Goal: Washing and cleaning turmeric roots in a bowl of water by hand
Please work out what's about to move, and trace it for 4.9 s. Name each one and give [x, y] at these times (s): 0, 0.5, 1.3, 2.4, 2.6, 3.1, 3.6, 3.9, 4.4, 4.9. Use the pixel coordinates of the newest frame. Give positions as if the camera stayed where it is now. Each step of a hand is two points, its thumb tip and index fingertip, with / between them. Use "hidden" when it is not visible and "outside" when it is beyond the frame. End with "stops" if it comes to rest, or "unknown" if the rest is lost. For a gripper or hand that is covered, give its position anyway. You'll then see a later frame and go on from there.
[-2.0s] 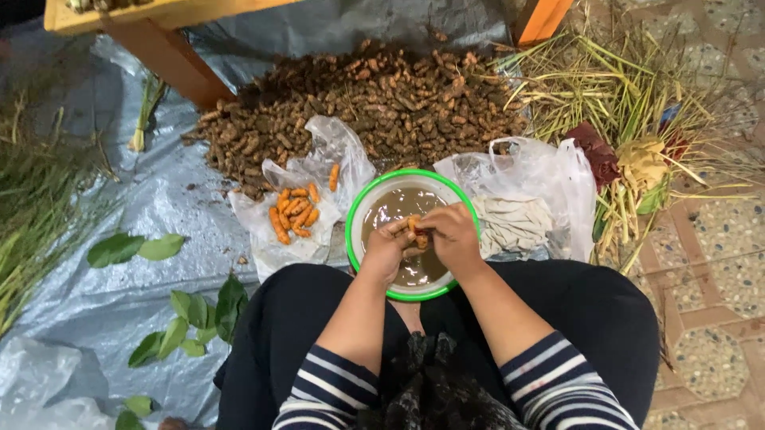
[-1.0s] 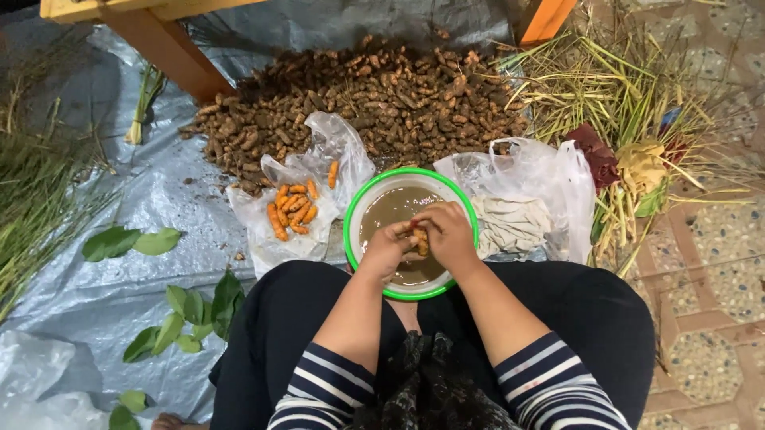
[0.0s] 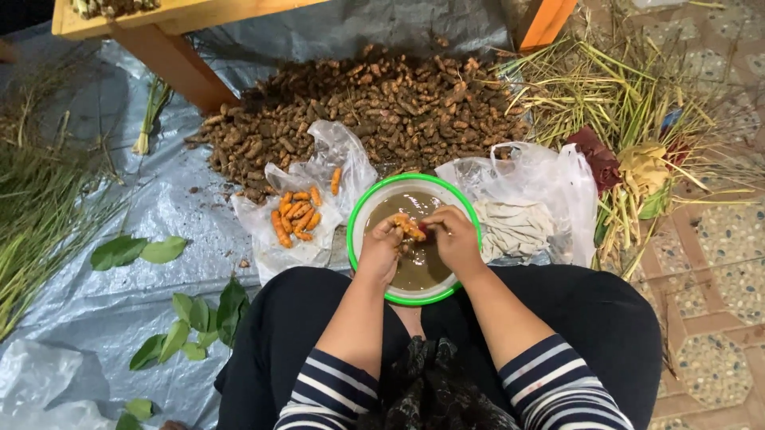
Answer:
branched orange turmeric root: [409, 227] [419, 234] [420, 236] [400, 224] [411, 231] [416, 234] [423, 234] [383, 216] [310, 214] [310, 214]
left hand: [401, 229]/[405, 217] [414, 234]/[414, 224] [415, 231]/[420, 218] [402, 224]/[399, 214] [411, 228]/[413, 216] [416, 232]/[414, 219] [425, 241]/[423, 232] [385, 212]/[390, 218] [372, 205]/[373, 201] [402, 242]/[408, 235]
right hand: [435, 220]/[424, 221] [429, 221]/[422, 225] [428, 218]/[420, 219] [425, 229]/[411, 233] [437, 217]/[433, 217] [420, 224]/[415, 218] [446, 211]/[440, 208] [442, 214]/[435, 209] [440, 215]/[433, 210] [441, 253]/[433, 244]

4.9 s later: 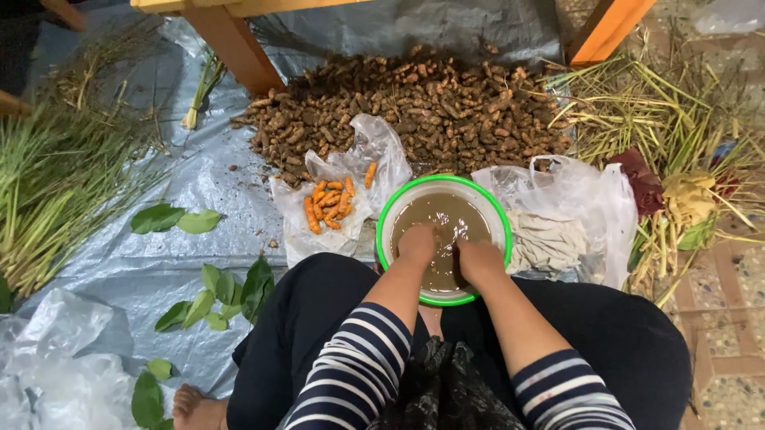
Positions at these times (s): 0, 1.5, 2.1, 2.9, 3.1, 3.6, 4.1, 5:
left hand: [430, 242]/[436, 236] [447, 252]/[444, 225] [433, 242]/[434, 230] [437, 236]/[439, 226] [437, 235]/[438, 227] [438, 238]/[438, 232] [440, 236]/[433, 225] [443, 232]/[435, 221]
right hand: [468, 257]/[461, 248] [466, 228]/[470, 224] [455, 249]/[451, 241] [453, 240]/[445, 231] [453, 241]/[444, 232] [449, 238]/[446, 231] [460, 240]/[454, 234] [456, 232]/[449, 225]

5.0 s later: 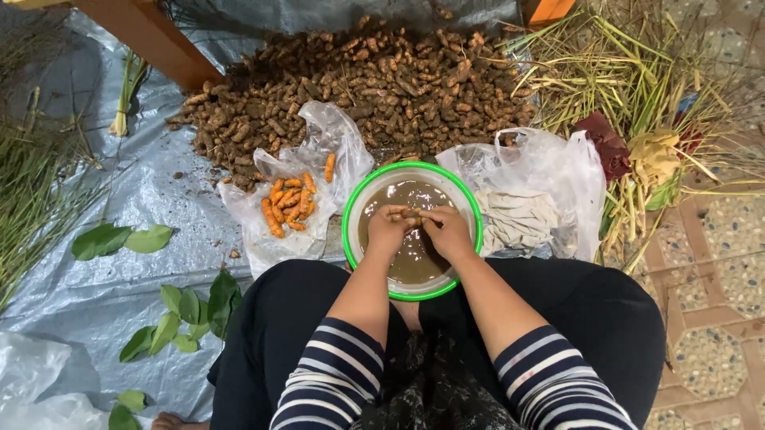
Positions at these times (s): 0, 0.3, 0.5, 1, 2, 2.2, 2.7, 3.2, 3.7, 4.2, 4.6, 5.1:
knobby turmeric root: [411, 220] [411, 222] [410, 219] [403, 220] [413, 225] [414, 225] [403, 219] [393, 212] [402, 215] [421, 224] [425, 224] [408, 208]
dark red scrubbing cloth: hidden hidden hidden hidden [426, 244] [425, 244] [426, 241] [428, 237] [430, 233] [435, 220] [434, 221] [431, 215]
left hand: [413, 220]/[404, 209] [412, 222]/[404, 212] [410, 222]/[404, 214] [403, 225]/[405, 217] [415, 222]/[413, 211] [416, 223]/[416, 211] [398, 243]/[404, 237] [403, 216]/[401, 206] [406, 217]/[406, 205] [424, 229]/[425, 216] [424, 229]/[425, 216] [402, 213]/[407, 193]
right hand: [426, 219]/[419, 212] [426, 221]/[417, 214] [424, 221]/[414, 215] [427, 221]/[421, 218] [422, 221]/[423, 218] [421, 221]/[422, 218] [433, 231]/[431, 229] [437, 237]/[427, 233] [430, 218]/[425, 205] [438, 207]/[438, 205] [438, 205]/[434, 204] [425, 232]/[429, 230]

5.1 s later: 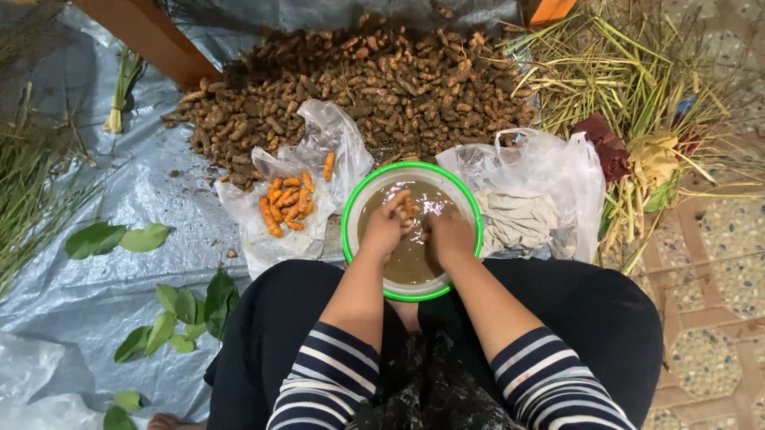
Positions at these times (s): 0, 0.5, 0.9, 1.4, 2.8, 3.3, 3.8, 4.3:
knobby turmeric root: [409, 208] [419, 211] [428, 223] [419, 215] [413, 203] [409, 202] [410, 208] [416, 214]
dark red scrubbing cloth: [432, 215] [429, 208] [430, 232] hidden hidden [426, 201] [421, 204] hidden
left hand: [403, 213]/[407, 193] [427, 218]/[419, 204] [421, 220]/[432, 215] [418, 224]/[425, 217] [417, 212]/[410, 188] [404, 202]/[404, 193] [405, 209]/[408, 199] [411, 209]/[416, 204]
right hand: [425, 232]/[429, 230] [427, 209]/[425, 200] [434, 214]/[430, 217] [420, 219]/[415, 213] [419, 250]/[417, 239] [434, 201]/[429, 194] [423, 209]/[422, 210] [431, 209]/[426, 212]

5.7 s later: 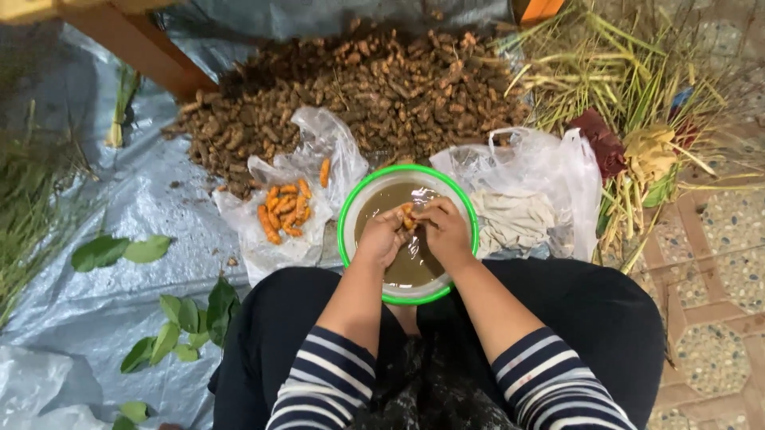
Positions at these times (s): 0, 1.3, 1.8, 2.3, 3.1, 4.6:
knobby turmeric root: [409, 216] [422, 221] [426, 221] [407, 202] [423, 223] [392, 212]
dark red scrubbing cloth: hidden hidden [431, 230] [422, 238] [436, 215] [411, 239]
left hand: [402, 214]/[409, 205] [426, 227]/[424, 214] [422, 222]/[422, 212] [403, 209]/[402, 189] [424, 223]/[430, 217] [398, 218]/[395, 208]
right hand: [424, 210]/[416, 215] [428, 213]/[422, 211] [439, 207]/[434, 208] [426, 240]/[420, 234] [432, 210]/[432, 209] [418, 236]/[423, 234]

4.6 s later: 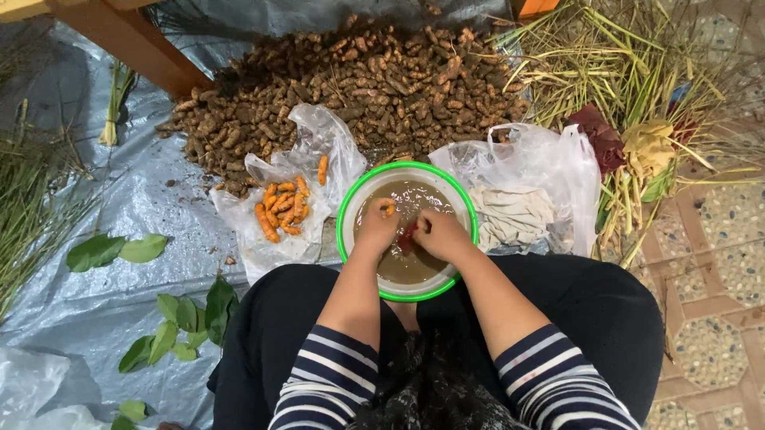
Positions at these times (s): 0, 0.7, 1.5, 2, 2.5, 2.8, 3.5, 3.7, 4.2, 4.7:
knobby turmeric root: [390, 209] [393, 207] [408, 214] [410, 215] [397, 200] [406, 206] [423, 227] [430, 223] [398, 204] [423, 213]
dark red scrubbing cloth: [409, 235] [424, 224] [413, 207] [420, 203] [422, 205] [423, 206] [433, 214] [432, 207] [418, 228] [429, 231]
left hand: [396, 215]/[393, 205] [395, 214]/[394, 198] [412, 214]/[413, 203] [411, 214]/[411, 204] [405, 208]/[396, 185] [415, 213]/[407, 193] [425, 234]/[429, 215] [435, 238]/[431, 213] [399, 203]/[397, 190] [430, 224]/[425, 208]
right hand: [416, 232]/[421, 231] [431, 212]/[430, 213] [417, 208]/[409, 201] [420, 205]/[421, 202] [415, 235]/[417, 230] [425, 201]/[428, 200] [425, 204]/[428, 203] [437, 198]/[438, 200] [418, 228]/[420, 223] [437, 198]/[442, 199]

